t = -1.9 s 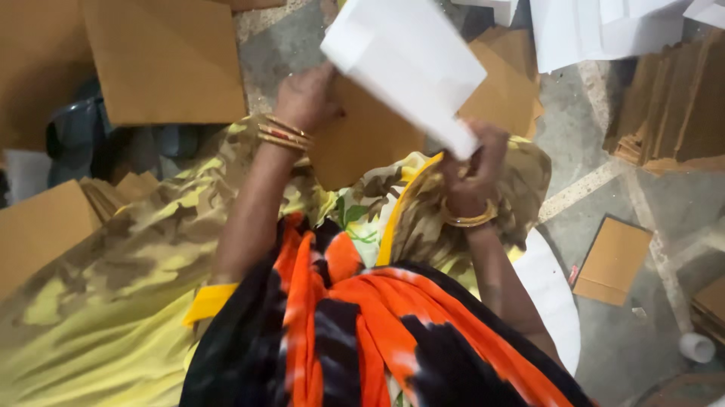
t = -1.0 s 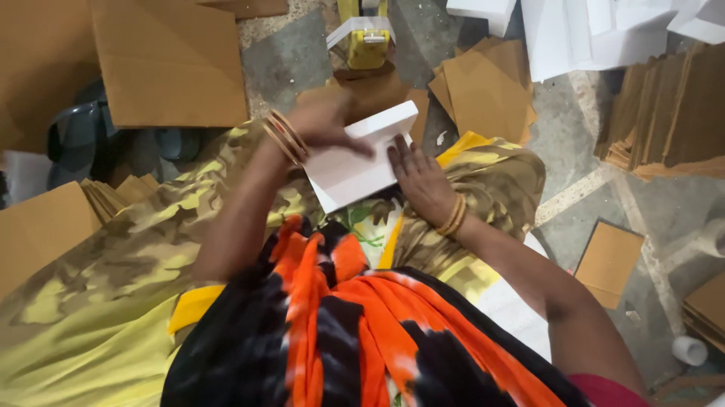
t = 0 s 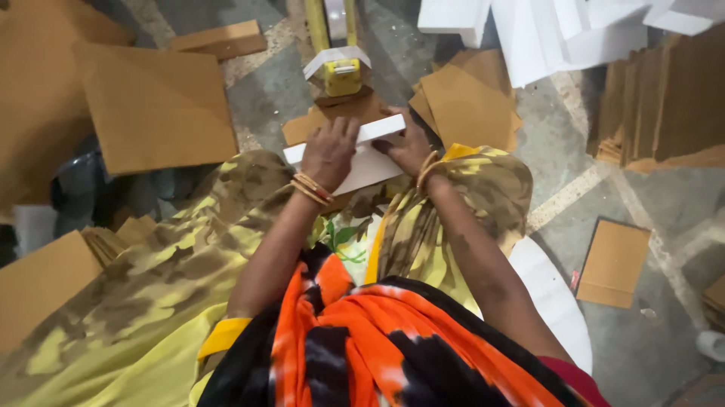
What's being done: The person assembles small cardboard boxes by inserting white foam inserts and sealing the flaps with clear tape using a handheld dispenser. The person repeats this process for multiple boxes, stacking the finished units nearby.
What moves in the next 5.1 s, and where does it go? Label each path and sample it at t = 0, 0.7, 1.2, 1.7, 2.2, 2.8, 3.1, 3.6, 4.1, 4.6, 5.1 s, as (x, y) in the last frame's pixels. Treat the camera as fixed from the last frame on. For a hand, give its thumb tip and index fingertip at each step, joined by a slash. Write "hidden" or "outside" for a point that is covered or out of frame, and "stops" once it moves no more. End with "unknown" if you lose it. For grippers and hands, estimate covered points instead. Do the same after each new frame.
white L-shaped foam insert: (360, 149) (359, 143) (357, 139) (353, 138) (357, 121) (349, 120) (353, 125) (341, 129) (338, 115) stops
creased brown cardboard sheet: (469, 104) (472, 98) (451, 96) (497, 62) (336, 177) (348, 160) (350, 164) (343, 167) (344, 152) stops
left hand: (351, 146)/(353, 123) (347, 138)/(338, 112) (346, 136)/(337, 114) (343, 137)/(337, 113) (344, 132)/(340, 108) (346, 135)/(331, 116) (352, 141)/(342, 115) (328, 147)/(286, 109) (322, 121)/(320, 109) stops
right hand: (374, 143)/(386, 108) (447, 145)/(475, 99) (473, 121)/(471, 101) (490, 110)/(495, 94) (369, 203)/(348, 178) (370, 155)/(378, 136) (373, 136)/(382, 106) (370, 143)/(378, 109) (360, 126)/(371, 103) (354, 44)/(355, 55) (372, 137)/(369, 133)

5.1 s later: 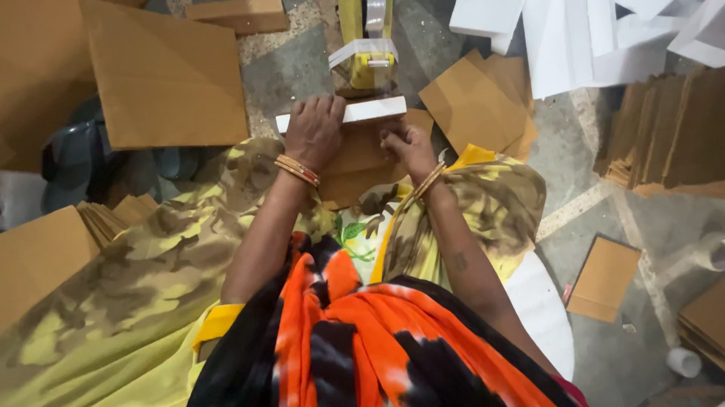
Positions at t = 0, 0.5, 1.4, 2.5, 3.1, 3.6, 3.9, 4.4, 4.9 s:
white L-shaped foam insert: (353, 113) (353, 111) (368, 135) (388, 120) (381, 116) (411, 111) (409, 115) (392, 114) (385, 137)
creased brown cardboard sheet: (357, 148) (357, 150) (368, 164) (385, 153) (380, 150) (420, 144) (426, 146) (389, 152) (383, 169)
left hand: (336, 119)/(339, 105) (336, 120)/(340, 106) (352, 139)/(354, 121) (333, 133)/(336, 113) (332, 127)/(342, 104) (356, 126)/(361, 103) (373, 133)/(360, 109) (366, 136)/(357, 104) (362, 150)/(356, 127)
right hand: (384, 136)/(380, 132) (398, 123)/(406, 104) (392, 122)/(391, 75) (410, 134)/(419, 122) (379, 43)/(379, 48) (371, 146)/(367, 140) (370, 147)/(367, 140) (385, 99)/(400, 60) (367, 116)/(389, 56)

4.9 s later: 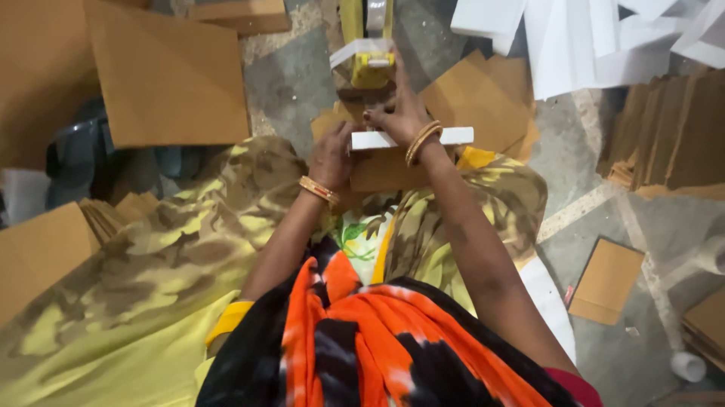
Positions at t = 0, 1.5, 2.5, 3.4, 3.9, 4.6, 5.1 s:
white L-shaped foam insert: (391, 139) (383, 97) (364, 127) (358, 116) (333, 112) (339, 102) (344, 113)
brown cardboard sheet: hidden hidden (364, 112) hidden hidden (323, 84) (323, 98)
creased brown cardboard sheet: (389, 171) (391, 140) (373, 160) (373, 155) (372, 143) (362, 135) (370, 149)
left hand: (368, 151)/(362, 129) (369, 138)/(342, 91) (369, 131)/(377, 104) (363, 123)/(370, 98) (365, 113)/(372, 84) (365, 113)/(372, 88) (367, 116)/(377, 95)
right hand: (373, 117)/(396, 58) (428, 144)/(427, 113) (375, 41)/(375, 51) (398, 127)/(408, 120) (386, 78)/(396, 36) (379, 79)/(382, 48) (397, 132)/(388, 97)

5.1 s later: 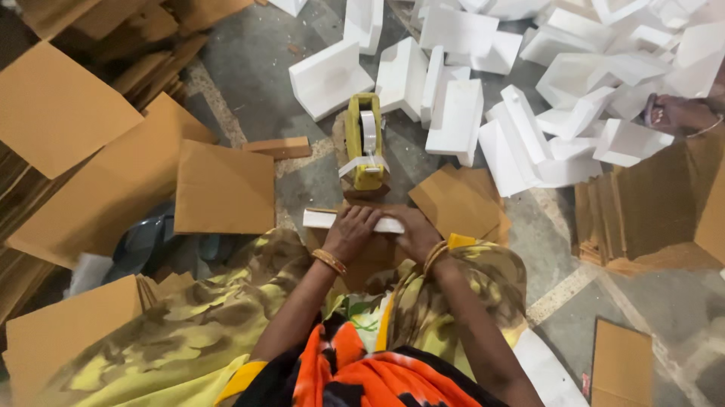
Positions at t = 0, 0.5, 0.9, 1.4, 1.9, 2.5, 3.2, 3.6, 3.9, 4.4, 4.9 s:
white L-shaped foam insert: (353, 223) (392, 238) (389, 229) (413, 221) (415, 221) (420, 221) (402, 248) (405, 247) (405, 250) (386, 251) hidden
creased brown cardboard sheet: (374, 251) (391, 265) (388, 255) (429, 247) (431, 247) (397, 254) (400, 274) (404, 274) (394, 278) (384, 282) hidden
left hand: (372, 225)/(379, 210) (356, 252)/(356, 232) (358, 240)/(361, 218) (371, 233)/(381, 208) (389, 237)/(379, 219) (382, 243)/(377, 218) (381, 261)/(373, 245) (385, 261)/(372, 245) (381, 261)/(374, 230) (373, 264)/(370, 236) (22, 259)/(14, 231)
right hand: (396, 237)/(387, 210) (434, 233)/(421, 215) (388, 188)/(386, 191) (383, 244)/(379, 241) (383, 251)/(387, 244) (381, 209)/(390, 172) (382, 240)/(384, 229) (391, 229)/(399, 217) (412, 268)/(404, 240) (399, 265)/(394, 247) (410, 250)/(412, 253)

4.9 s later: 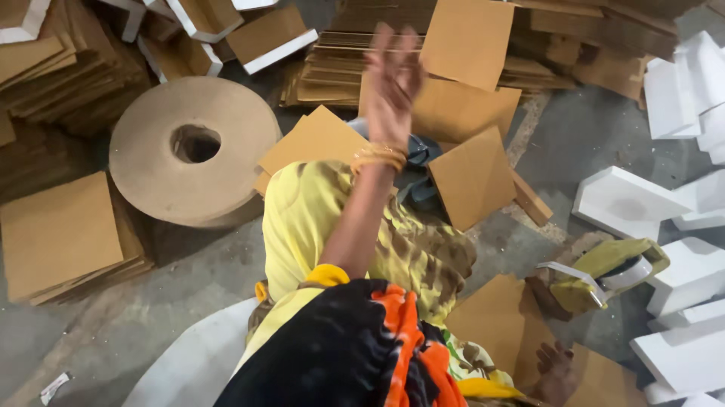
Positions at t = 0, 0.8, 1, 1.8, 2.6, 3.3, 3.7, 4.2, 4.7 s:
white L-shaped foam insert: (685, 353) (685, 353) outside outside (654, 381) (535, 380) outside (566, 343) (545, 331)
brown cardboard sheet: (493, 322) (493, 322) (493, 322) (489, 343) (485, 321) (506, 301) (491, 298) (449, 316) (449, 313)
left hand: (376, 73)/(390, 55) (505, 319)/(538, 283) (514, 324)/(549, 289) (512, 328)/(543, 294) (531, 300)/(537, 270) (516, 278)/(526, 273) (503, 268)/(515, 266) (490, 297)/(505, 291) (520, 273)/(525, 279)
right hand: (539, 354)/(535, 357) outside outside outside outside outside/(579, 402) outside outside/(597, 398) (552, 387)/(574, 382)

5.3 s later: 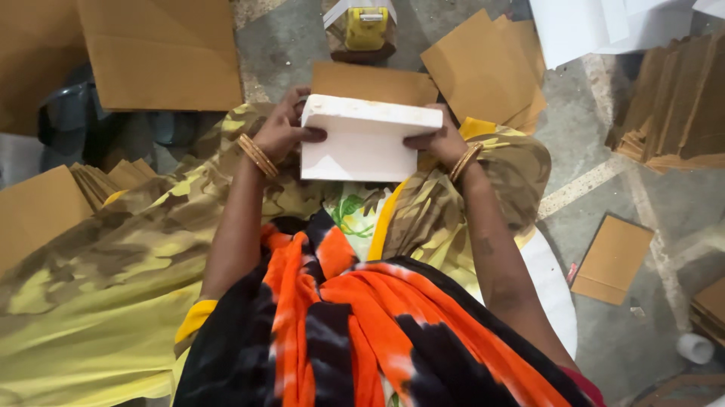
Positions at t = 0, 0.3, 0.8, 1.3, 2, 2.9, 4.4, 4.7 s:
white L-shaped foam insert: (365, 136) (361, 133) (361, 121) (375, 112) (375, 115) (383, 97) (366, 95) (369, 92)
creased brown cardboard sheet: (476, 68) (476, 68) (476, 68) (476, 68) (482, 62) (348, 137) (357, 137) (359, 132)
left hand: (325, 136)/(319, 93) (325, 133)/(317, 104) (329, 121)/(311, 91) (359, 110)/(352, 82) (361, 111)/(353, 86) (367, 110)/(354, 85) (341, 117)/(316, 66) (332, 113)/(326, 86)
right hand: (410, 141)/(420, 108) (409, 131)/(414, 100) (399, 118)/(405, 104) (419, 108)/(417, 84) (490, 75)/(489, 51) (366, 166)/(348, 129) (387, 116)/(405, 70) (383, 108)/(406, 73)

